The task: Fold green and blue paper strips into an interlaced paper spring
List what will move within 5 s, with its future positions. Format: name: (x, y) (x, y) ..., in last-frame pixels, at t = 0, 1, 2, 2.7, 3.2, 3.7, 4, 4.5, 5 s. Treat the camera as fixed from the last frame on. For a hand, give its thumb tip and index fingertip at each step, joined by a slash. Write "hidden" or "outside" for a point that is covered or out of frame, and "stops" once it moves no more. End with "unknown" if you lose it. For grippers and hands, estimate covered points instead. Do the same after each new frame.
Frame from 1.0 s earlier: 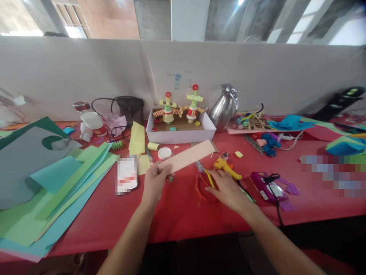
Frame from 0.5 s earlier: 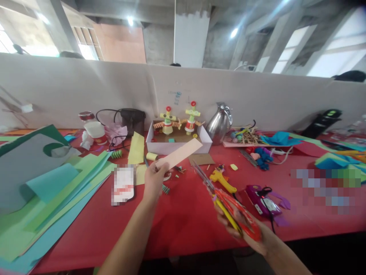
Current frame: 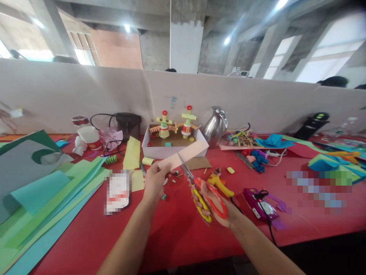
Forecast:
long pale pink paper strip: (184, 155) (173, 158) stops
small pale pink paper piece: hidden (168, 166) (182, 177) (184, 178) (182, 181) (180, 181) (182, 177) (181, 180) (183, 181)
left hand: (174, 163)/(170, 164) (173, 163)/(171, 163) (179, 180)/(178, 179) (178, 176)/(182, 178) (182, 182)/(181, 181) (180, 179)/(179, 179) (182, 181)/(181, 184) (181, 181)/(178, 188) (185, 183)/(182, 189)
right hand: (201, 183)/(195, 192) (190, 184)/(193, 183) (186, 183)/(185, 184) (187, 179)/(189, 183) (186, 180)/(187, 177) (183, 181)/(185, 183) (185, 180)/(186, 180) (205, 206)/(200, 194) (188, 185)/(187, 187)

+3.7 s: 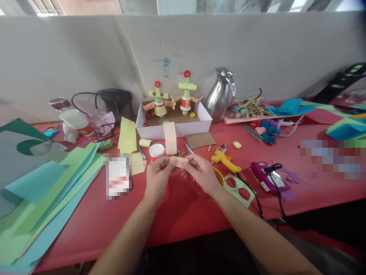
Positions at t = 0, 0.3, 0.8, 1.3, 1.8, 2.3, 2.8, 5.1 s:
red and yellow scissors: (199, 174) (199, 174) (200, 173) (198, 177) (200, 172) (226, 190) (209, 198) hidden
small pale pink paper piece: (179, 162) (180, 158) (179, 161) (182, 163) (177, 160) (170, 149) (180, 154) (174, 170)
left hand: (178, 161)/(178, 160) (181, 162)/(180, 165) (179, 162)/(177, 169) (184, 165)/(181, 171) (178, 162)/(174, 168) (172, 153)/(169, 155) (186, 156)/(182, 160) (177, 172)/(173, 170)
right hand: (182, 162)/(184, 163) (184, 161)/(186, 161) (208, 184)/(202, 172) (188, 166)/(187, 168) (208, 184)/(201, 169) (216, 209)/(202, 185) (205, 212)/(198, 179) unknown

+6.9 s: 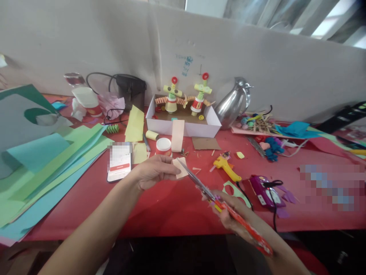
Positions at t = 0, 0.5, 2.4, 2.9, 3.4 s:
red and yellow scissors: (221, 205) (221, 206) hidden hidden (217, 214)
left hand: (183, 172)/(182, 169) (181, 165)/(176, 166) (180, 167)/(175, 160) (181, 170)/(174, 163) (181, 170)/(174, 165)

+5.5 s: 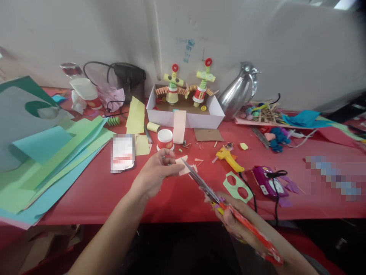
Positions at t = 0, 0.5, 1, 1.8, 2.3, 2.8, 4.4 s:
red and yellow scissors: (225, 208) (226, 208) (226, 208) (225, 207) (220, 211) (217, 212) (220, 179)
small pale pink paper piece: (182, 165) (182, 165) (183, 166) (184, 165) (185, 164) (185, 165) (198, 184)
left hand: (185, 165)/(173, 158) (182, 166)/(173, 158) (183, 167)/(174, 159) (184, 166)/(177, 163) (185, 166)/(179, 169) (184, 163)/(180, 168) (192, 174)/(192, 179)

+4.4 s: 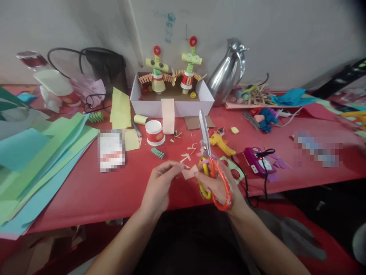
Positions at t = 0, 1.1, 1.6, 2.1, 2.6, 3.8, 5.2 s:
red and yellow scissors: (210, 164) (205, 198) (204, 197) (208, 195) hidden (204, 193) (203, 193)
small pale pink paper piece: (189, 172) (169, 144) (168, 146) (172, 147) (175, 149) (174, 149) (172, 150)
left hand: (183, 163)/(183, 168) (168, 147)/(167, 147) (169, 149)/(169, 150) (172, 149)/(171, 151) (177, 151)/(177, 154) (175, 150)/(176, 154) (174, 152)/(174, 155)
right hand: (194, 171)/(199, 166) (212, 206)/(192, 196) (206, 199)/(188, 198) (212, 197)/(194, 192) unknown

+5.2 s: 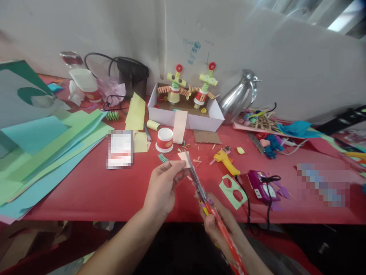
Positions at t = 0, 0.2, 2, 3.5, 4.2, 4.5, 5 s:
red and yellow scissors: (209, 208) (209, 208) hidden (217, 181) stops
small pale pink paper piece: (184, 159) (184, 159) (182, 156) (184, 154) (189, 148) (182, 154) (182, 148)
small pale pink paper piece: hidden hidden hidden hidden (155, 151) (158, 165) hidden
left hand: (186, 161)/(185, 164) (186, 162)/(185, 165) (182, 160)/(182, 160) (185, 160)/(179, 153) (156, 156)/(153, 152) (161, 161)/(162, 152) (182, 148)/(180, 151)

